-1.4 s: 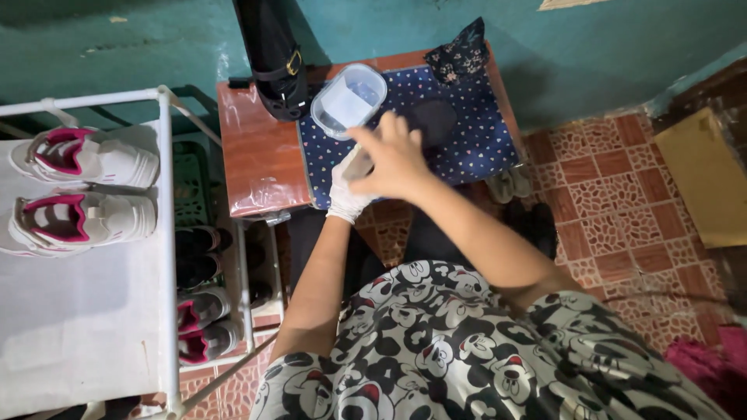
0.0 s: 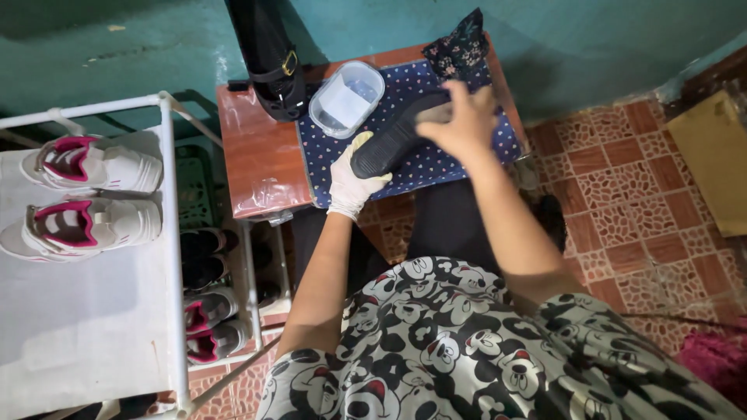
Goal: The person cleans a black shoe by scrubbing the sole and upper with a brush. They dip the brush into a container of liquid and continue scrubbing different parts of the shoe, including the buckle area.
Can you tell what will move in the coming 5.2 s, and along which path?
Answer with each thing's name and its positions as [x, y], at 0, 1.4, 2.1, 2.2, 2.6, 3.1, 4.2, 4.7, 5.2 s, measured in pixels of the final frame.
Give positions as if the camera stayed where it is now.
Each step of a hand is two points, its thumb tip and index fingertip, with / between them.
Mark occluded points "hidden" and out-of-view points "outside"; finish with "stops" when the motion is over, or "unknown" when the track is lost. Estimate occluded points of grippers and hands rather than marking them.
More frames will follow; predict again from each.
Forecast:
small wooden shoe brush: [440, 114] [442, 104] [441, 84] [440, 85] [425, 89] [441, 81] [435, 91] [437, 87] [461, 97]
left hand: [392, 180]/[369, 136] [388, 178]/[364, 134] [385, 180]/[365, 136] [384, 180]/[363, 137] [388, 195]/[362, 147] [392, 180]/[364, 137] [388, 191]/[366, 143] [400, 174]/[373, 133] [398, 175]/[374, 133]
right hand: [422, 129]/[444, 85] [423, 112]/[445, 78] [424, 85]/[439, 76] [430, 81]/[444, 77] [408, 97]/[419, 85] [423, 81]/[440, 74] [413, 94]/[428, 76] [404, 96]/[421, 91] [443, 109]/[454, 86]

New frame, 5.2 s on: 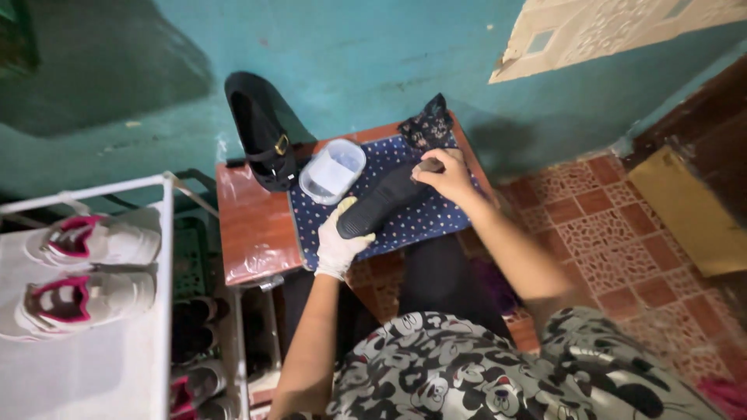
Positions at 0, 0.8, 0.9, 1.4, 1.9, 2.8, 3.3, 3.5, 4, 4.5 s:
small wooden shoe brush: [431, 166] [421, 190] [435, 179] [415, 188] [414, 158] [422, 184] [432, 179] [413, 189] [414, 182] [416, 177]
right hand: [415, 177]/[424, 157] [402, 206]/[424, 167] [410, 189]/[440, 157] [394, 203]/[415, 163] [393, 164]/[415, 138] [403, 195]/[414, 168] [413, 188]/[424, 164] [391, 210]/[397, 180] [396, 194]/[419, 152] [397, 191]/[418, 152]

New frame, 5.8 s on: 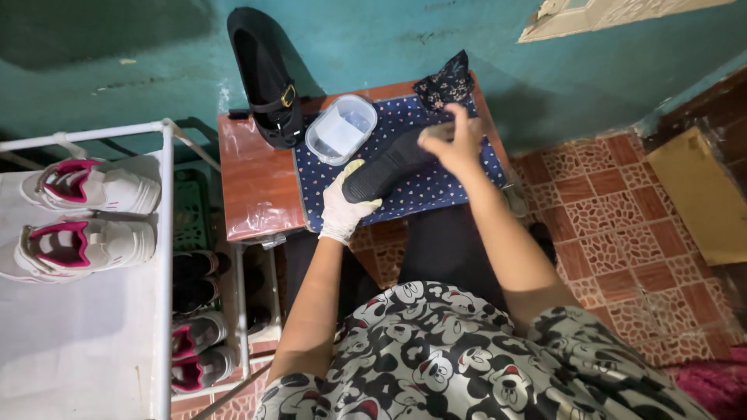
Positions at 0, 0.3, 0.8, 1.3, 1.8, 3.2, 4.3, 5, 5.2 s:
black buckled shoe: [390, 163] [393, 162] [391, 165] [389, 161] [409, 158] [407, 172] [406, 167] stops
small wooden shoe brush: [444, 132] [438, 116] [445, 115] [400, 180] [504, 156] [459, 138] [462, 122] [451, 135] [455, 139]
left hand: [385, 206]/[360, 164] [384, 207]/[357, 163] [385, 210]/[357, 164] [387, 207]/[357, 162] [385, 214]/[394, 167] [397, 212]/[369, 166] stops
right hand: [421, 141]/[447, 107] [422, 118]/[444, 90] [427, 129]/[445, 91] [381, 200]/[396, 158] [522, 137]/[513, 144] [478, 129]/[465, 126] [457, 116]/[479, 107] [429, 146]/[455, 113] [431, 152]/[460, 120]

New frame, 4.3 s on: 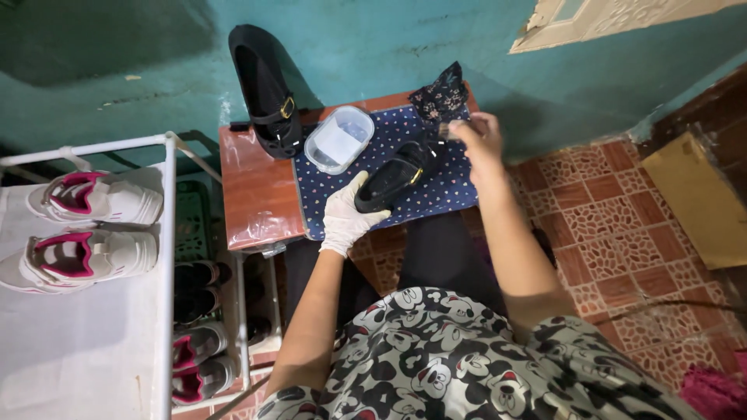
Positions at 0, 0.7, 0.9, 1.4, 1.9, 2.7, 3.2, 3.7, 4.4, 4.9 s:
small wooden shoe brush: [455, 129] [445, 142] [448, 146] [456, 139] [444, 135] [445, 122] [424, 123] [461, 131] [422, 163] [422, 155]
left hand: [388, 218]/[364, 175] [388, 217]/[365, 177] [386, 216]/[364, 176] [387, 217]/[365, 177] [388, 217]/[367, 176] [389, 218]/[367, 175] [390, 221]/[366, 177] [389, 217]/[364, 177] [380, 202]/[359, 189] [381, 207]/[362, 190]
right hand: [450, 123]/[471, 114] [423, 154]/[448, 121] [425, 159]/[453, 127] [433, 149]/[464, 118] [422, 146]/[448, 111] [428, 127]/[452, 99] [405, 135]/[421, 102] [441, 139]/[469, 104] [399, 178]/[426, 140] [402, 169]/[424, 128]

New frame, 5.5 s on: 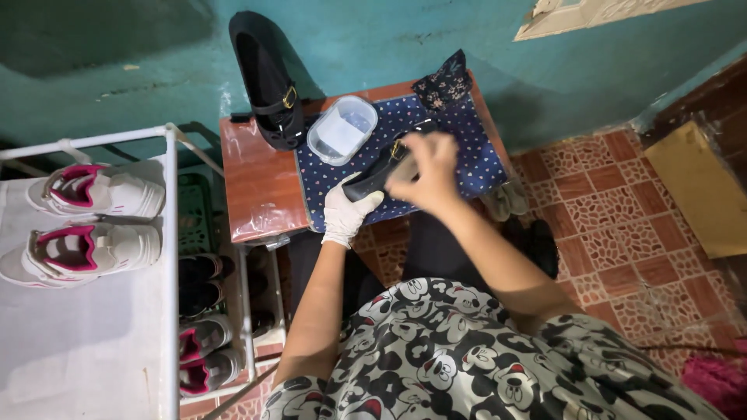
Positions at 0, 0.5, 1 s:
small wooden shoe brush: [405, 170] [410, 171] [441, 147]
right hand: [389, 188]/[403, 141] [391, 188]/[409, 145] [416, 159]/[450, 122]

